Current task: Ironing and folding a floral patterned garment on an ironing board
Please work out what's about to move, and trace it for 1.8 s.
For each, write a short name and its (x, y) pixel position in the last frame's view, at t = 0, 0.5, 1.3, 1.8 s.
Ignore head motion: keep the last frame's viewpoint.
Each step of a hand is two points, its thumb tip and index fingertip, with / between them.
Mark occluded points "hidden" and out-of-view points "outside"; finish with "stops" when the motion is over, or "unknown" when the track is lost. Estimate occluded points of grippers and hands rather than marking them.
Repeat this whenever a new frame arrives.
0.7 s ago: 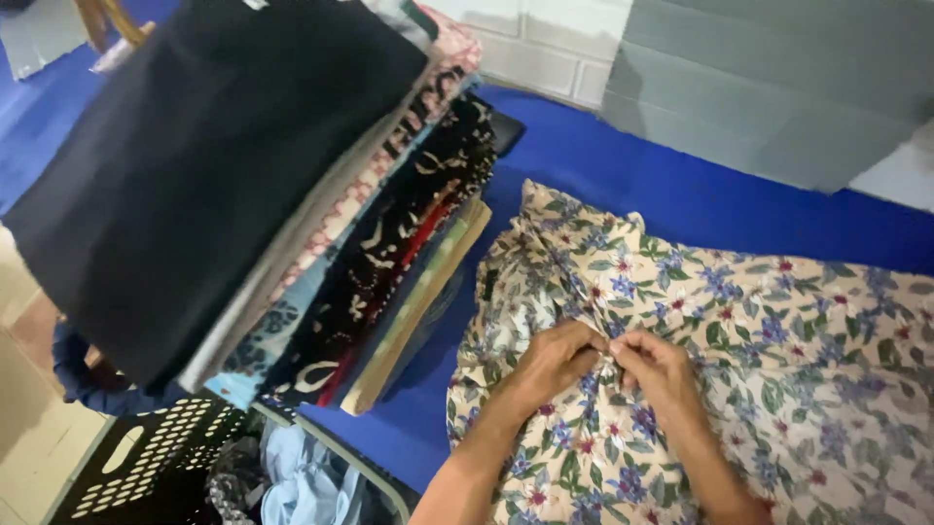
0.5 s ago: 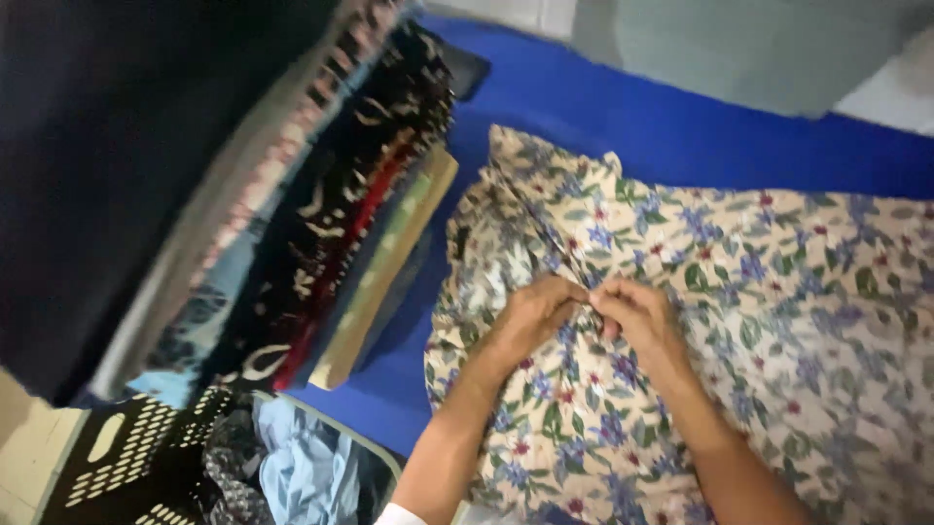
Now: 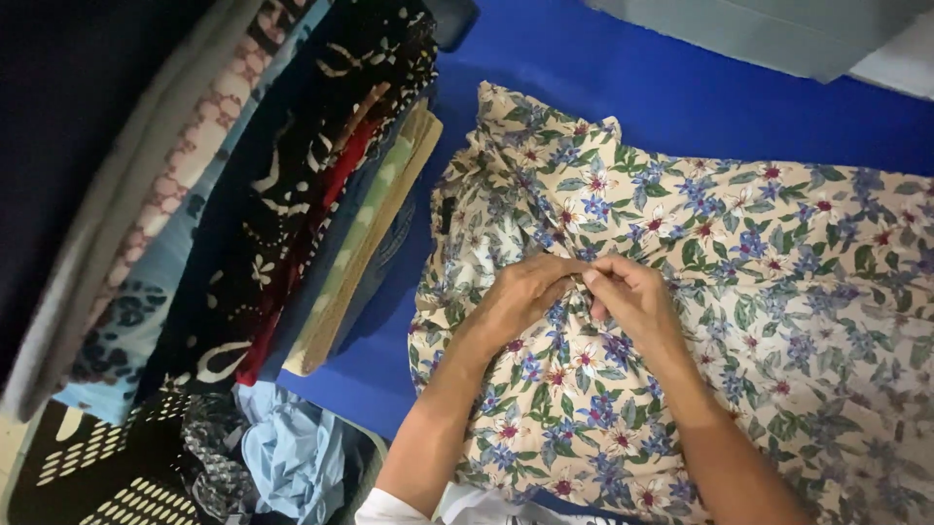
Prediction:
left hand: (572, 282)/(590, 273) (565, 278)/(578, 267) (566, 275)/(573, 246) (576, 264)/(573, 238)
right hand: (588, 279)/(583, 287) (590, 285)/(585, 282) (594, 275)/(589, 273) (583, 283)/(589, 265)

